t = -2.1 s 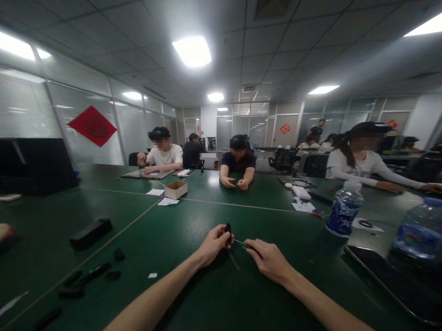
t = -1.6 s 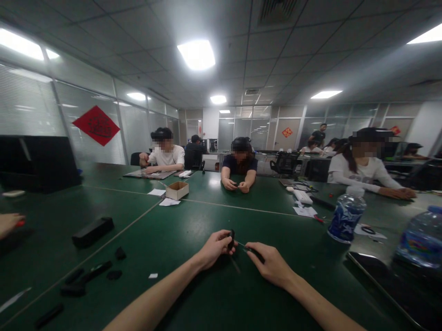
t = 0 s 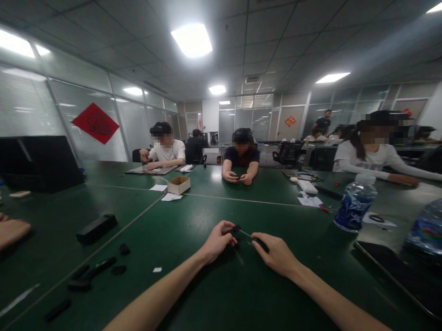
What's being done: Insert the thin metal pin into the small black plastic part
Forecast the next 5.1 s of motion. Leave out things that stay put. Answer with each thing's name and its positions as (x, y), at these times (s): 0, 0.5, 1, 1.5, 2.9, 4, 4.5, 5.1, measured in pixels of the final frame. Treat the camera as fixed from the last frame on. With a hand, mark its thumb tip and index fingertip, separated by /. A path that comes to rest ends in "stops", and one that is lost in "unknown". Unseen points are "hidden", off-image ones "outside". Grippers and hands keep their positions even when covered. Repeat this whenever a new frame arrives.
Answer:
left hand: (232, 239)/(235, 227) (233, 237)/(236, 228) (235, 234)/(235, 229) (232, 227)/(233, 227) (228, 238)/(233, 228) stops

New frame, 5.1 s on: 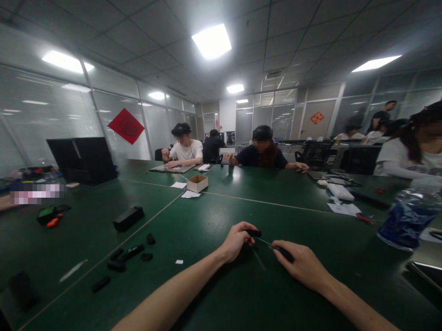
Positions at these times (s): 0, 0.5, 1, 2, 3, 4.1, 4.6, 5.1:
small black plastic part: (253, 233) (263, 243) (268, 246) (265, 245) (255, 235) (244, 228) (248, 228) (250, 232)
left hand: (249, 239)/(256, 230) (267, 248)/(259, 237) (265, 247)/(261, 242) (263, 247)/(260, 243) (256, 231)/(252, 230) (255, 227)/(251, 225) (256, 228)/(253, 224) (253, 235)/(254, 225)
right hand: (277, 251)/(270, 248) (272, 252)/(273, 244) (274, 251)/(276, 254) (272, 252)/(278, 258) (272, 250)/(270, 256) (273, 254)/(268, 244) stops

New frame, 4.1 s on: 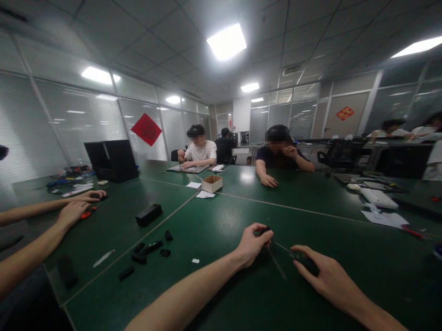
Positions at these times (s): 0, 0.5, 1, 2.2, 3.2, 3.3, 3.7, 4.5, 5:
small black plastic part: (262, 232) (267, 231) (269, 236) stops

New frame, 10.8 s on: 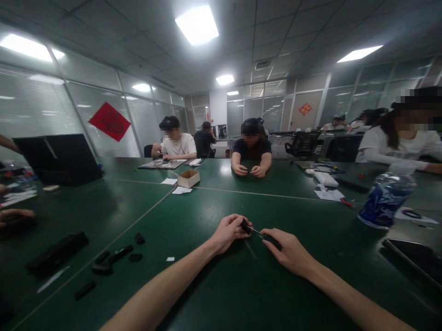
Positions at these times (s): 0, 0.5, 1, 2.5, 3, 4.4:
left hand: (243, 216)/(246, 220) (241, 215)/(246, 220) (244, 217)/(244, 216) (250, 227)/(252, 223) (249, 225)/(250, 222) (245, 219)/(242, 215)

